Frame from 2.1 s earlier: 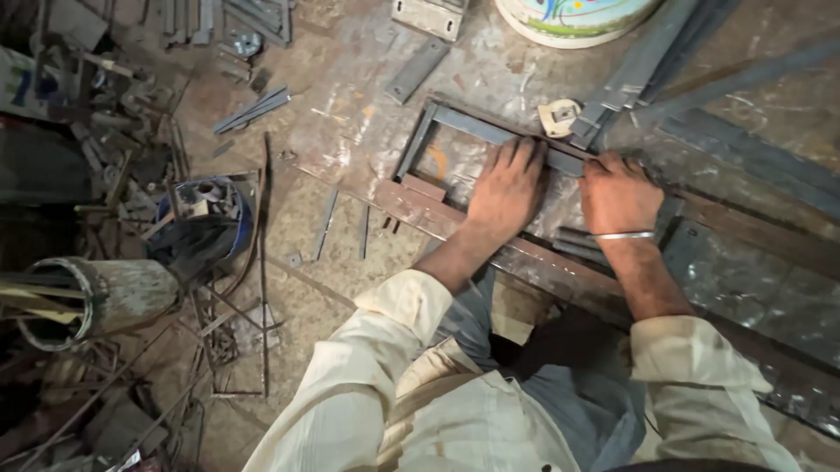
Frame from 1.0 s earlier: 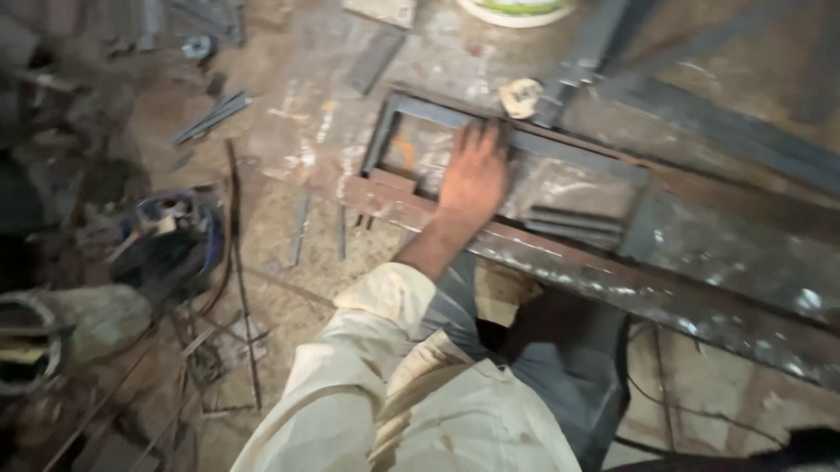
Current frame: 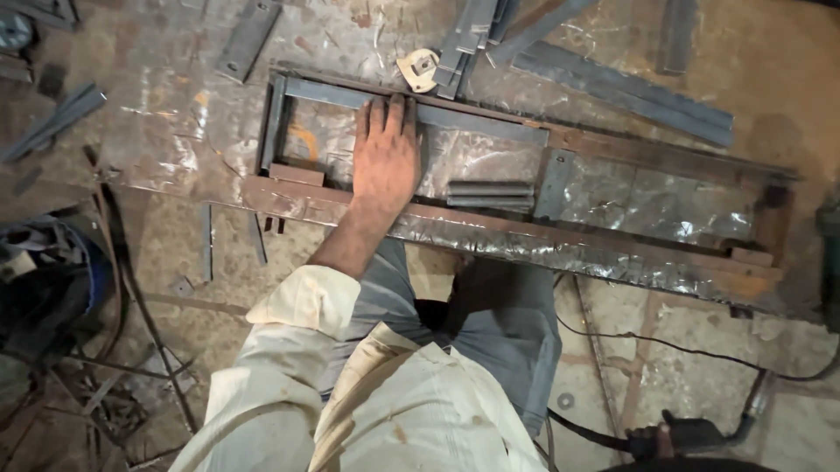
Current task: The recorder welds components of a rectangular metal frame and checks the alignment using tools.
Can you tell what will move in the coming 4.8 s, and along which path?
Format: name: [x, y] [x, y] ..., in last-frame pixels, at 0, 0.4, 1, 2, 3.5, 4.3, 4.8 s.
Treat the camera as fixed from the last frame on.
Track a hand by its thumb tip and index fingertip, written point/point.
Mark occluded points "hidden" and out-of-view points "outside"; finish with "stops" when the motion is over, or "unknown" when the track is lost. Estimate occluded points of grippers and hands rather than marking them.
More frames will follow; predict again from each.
L-shaped steel frame piece: [421, 114] [424, 104] [379, 90] [357, 93] [361, 93] [391, 97] [397, 94]
black welding torch: [693, 291] [690, 263] [441, 97] [374, 99] [379, 95] [370, 110] [361, 106]
left hand: [422, 137]/[407, 98] [415, 133]/[408, 101] [418, 137]/[408, 106] [425, 154]/[421, 110] [424, 146]/[414, 115] [447, 181]/[419, 115] [425, 139]/[417, 110]

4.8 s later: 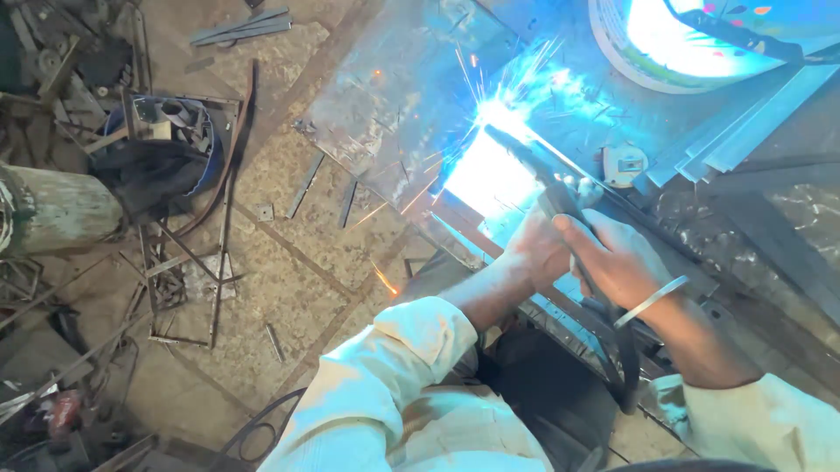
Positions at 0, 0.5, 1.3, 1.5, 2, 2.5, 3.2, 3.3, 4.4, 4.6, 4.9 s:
L-shaped steel frame piece: [577, 187] [578, 187] [579, 188] [581, 190] [582, 191] [588, 193] [588, 196] [589, 195] [606, 198] [606, 197] [624, 206]
black welding torch: [559, 201] [559, 200] [560, 200] [563, 195] [563, 193] [566, 193] [567, 193] [568, 192] outside outside outside
left hand: [579, 241]/[588, 212] [589, 241]/[596, 219] [571, 241]/[582, 217] [593, 240]/[595, 221] [589, 240]/[595, 221] [593, 238]/[597, 222] [592, 251]/[589, 235] [589, 256]/[587, 231] [601, 222]/[600, 179] [592, 217]/[601, 176] [620, 229]/[637, 192]
right hand: [560, 223]/[567, 252] [561, 220]/[571, 245] [564, 223]/[577, 245] [569, 218]/[576, 249] [569, 214]/[574, 247] [572, 215]/[578, 248] [571, 216]/[572, 249] [572, 216]/[573, 250] outside outside outside

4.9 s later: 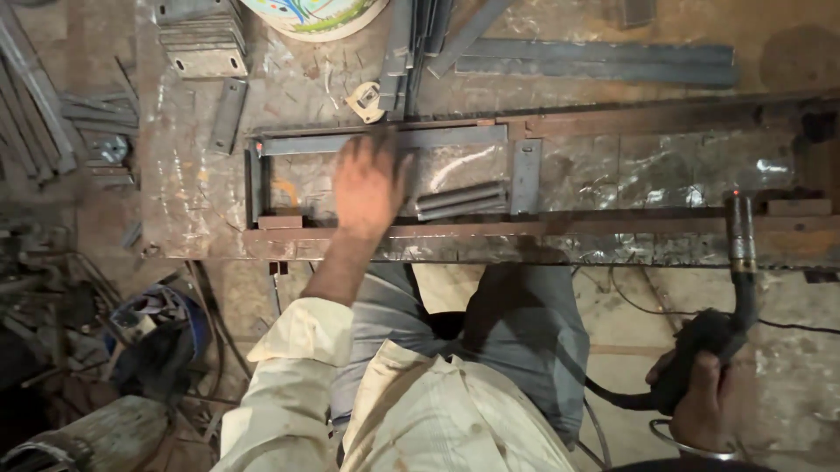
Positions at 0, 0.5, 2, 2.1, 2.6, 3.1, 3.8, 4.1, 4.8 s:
L-shaped steel frame piece: [386, 139] [388, 129] [389, 123] [387, 123] [374, 120] [378, 114] [342, 59] [374, 82] [461, 142]
black welding torch: [718, 333] [712, 330] hidden hidden hidden hidden hidden hidden [780, 305]
left hand: [403, 156]/[383, 123] [472, 136]/[455, 99] [290, 197]/[272, 186] [273, 201]/[253, 193] [285, 180]/[270, 186] [283, 177]/[271, 181] [349, 94]/[315, 44] [274, 21]/outside [374, 128]/[383, 109]

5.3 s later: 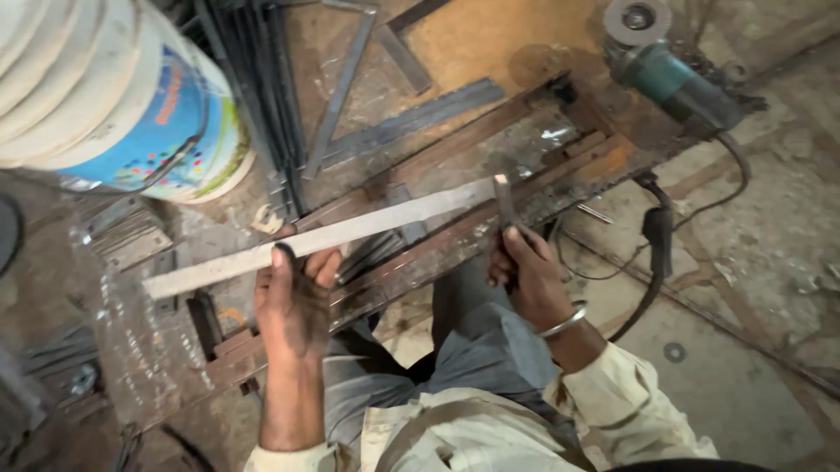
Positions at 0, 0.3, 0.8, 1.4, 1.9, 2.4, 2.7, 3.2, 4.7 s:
L-shaped steel frame piece: [328, 236] [382, 213] [458, 135] [473, 123] [471, 122] [468, 127] [471, 124] [483, 125] [465, 130]
black welding torch: [658, 228] [658, 228] [658, 228] [658, 228] [658, 228] [658, 228] [658, 228] [697, 208] [741, 186]
left hand: [275, 258]/[291, 238] [365, 257]/[326, 218] [438, 161]/[415, 146] [451, 150]/[434, 135] [449, 150]/[433, 137] [452, 153]/[428, 130] [438, 160]/[415, 128] [442, 168]/[415, 135] [438, 171]/[416, 152]
right hand: [512, 231]/[497, 243] [570, 195]/[550, 214] [576, 120]/[593, 118] [583, 106]/[596, 103] [590, 101]/[590, 97] [590, 101]/[615, 90] [681, 144]/[693, 153] [663, 207]/[664, 209] [714, 207]/[724, 196]

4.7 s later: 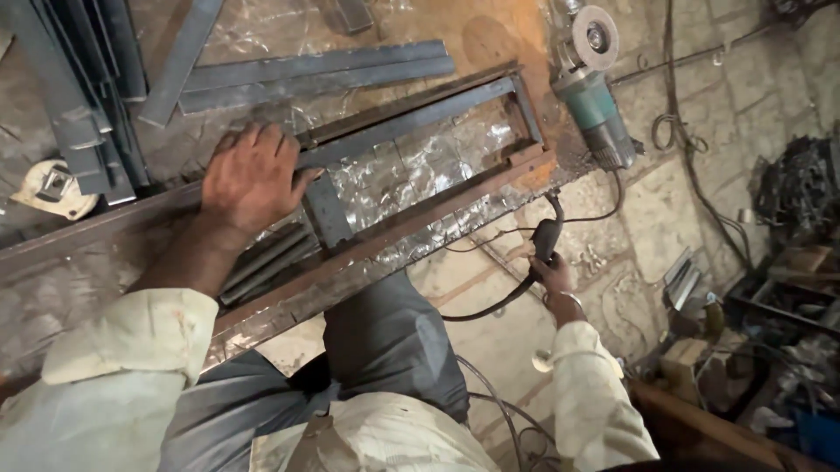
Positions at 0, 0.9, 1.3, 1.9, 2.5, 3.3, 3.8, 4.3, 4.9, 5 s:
L-shaped steel frame piece: [361, 140] [355, 129] [359, 123] [360, 116] [360, 117] [363, 111] [363, 108] stops
black welding torch: [546, 239] [590, 264] [612, 198] [571, 122] [557, 103] [557, 99] [568, 101] [565, 94] stops
left hand: [316, 179]/[289, 146] [311, 164]/[283, 140] [317, 160]/[287, 137] [311, 160]/[282, 137] [315, 157]/[285, 140] [315, 150]/[287, 129] [315, 149]/[285, 125] [319, 145]/[290, 126] stops
right hand: [534, 258]/[541, 249] [611, 268]/[572, 262] [629, 198]/[604, 214] [583, 129]/[579, 153] [566, 112]/[567, 140] [565, 108]/[569, 140] [582, 108]/[577, 134] stops

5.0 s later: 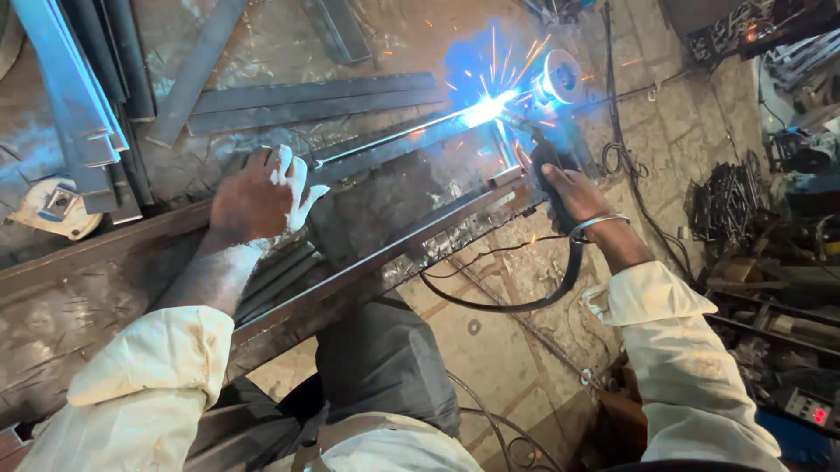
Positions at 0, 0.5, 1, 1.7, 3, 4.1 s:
black welding torch: [543, 157] [548, 158] [552, 156] [552, 158] [534, 169] [521, 307]
left hand: [323, 193]/[292, 173] [324, 191]/[292, 171] [325, 187]/[293, 170] [324, 186]/[294, 165] [315, 184]/[288, 163] [302, 190]/[271, 168]
right hand: [548, 166]/[546, 190] [553, 165]/[549, 189] [557, 163]/[553, 189] [557, 168]/[551, 192] [542, 177]/[536, 201] [536, 305]/[514, 315]

